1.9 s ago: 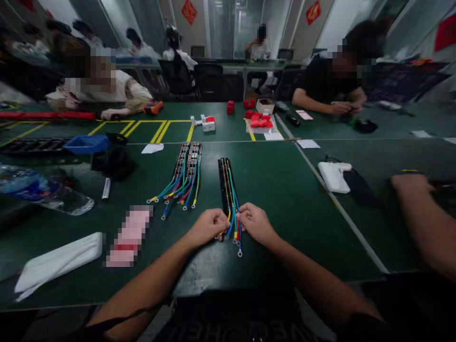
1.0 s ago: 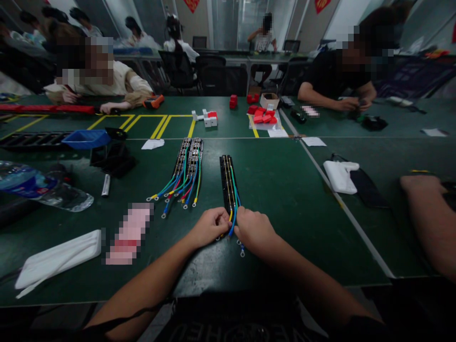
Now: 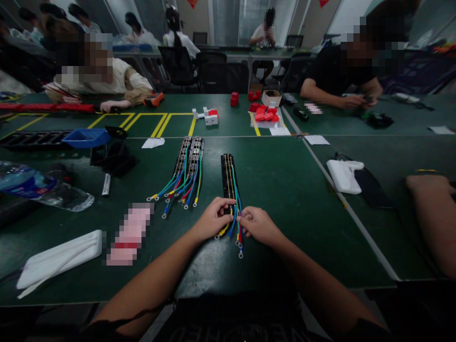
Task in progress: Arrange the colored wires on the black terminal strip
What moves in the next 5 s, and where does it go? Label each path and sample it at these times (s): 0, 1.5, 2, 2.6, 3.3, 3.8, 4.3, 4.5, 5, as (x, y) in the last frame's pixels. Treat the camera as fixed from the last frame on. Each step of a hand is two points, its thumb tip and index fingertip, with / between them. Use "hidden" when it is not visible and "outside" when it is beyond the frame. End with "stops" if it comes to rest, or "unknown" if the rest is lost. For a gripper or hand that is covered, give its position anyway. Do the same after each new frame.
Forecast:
left hand: (232, 218)/(237, 202) (233, 200)/(231, 202) (237, 200)/(236, 203) (230, 233)/(222, 238) (236, 225)/(226, 230) (235, 226)/(224, 230) (237, 225)/(228, 228) (237, 224)/(226, 229) (235, 228)/(226, 231)
right hand: (237, 218)/(240, 219) (230, 230)/(231, 227) (229, 219)/(231, 226) (235, 215)/(233, 221) (238, 207)/(228, 212) (235, 210)/(229, 214) stops

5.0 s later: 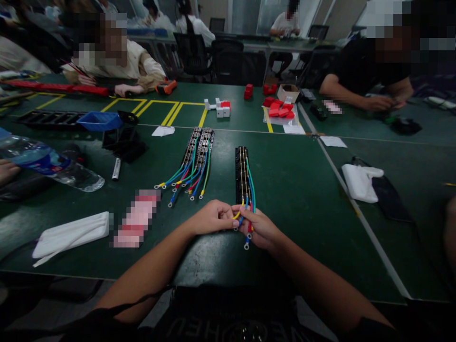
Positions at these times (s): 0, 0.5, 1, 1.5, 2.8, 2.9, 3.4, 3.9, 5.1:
right hand: (239, 207)/(233, 208) (238, 211)/(238, 214) stops

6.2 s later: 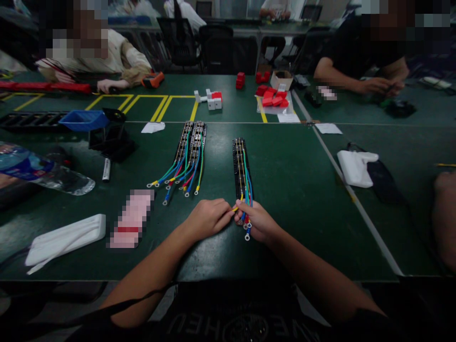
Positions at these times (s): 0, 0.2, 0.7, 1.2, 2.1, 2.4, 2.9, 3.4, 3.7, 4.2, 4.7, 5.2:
left hand: (233, 214)/(229, 216) (233, 215)/(230, 217) (233, 214)/(229, 216) (233, 214)/(229, 216) (234, 214)/(230, 217) (235, 213)/(226, 221) (234, 216)/(227, 224) (234, 214)/(229, 227) (234, 217)/(226, 224) stops

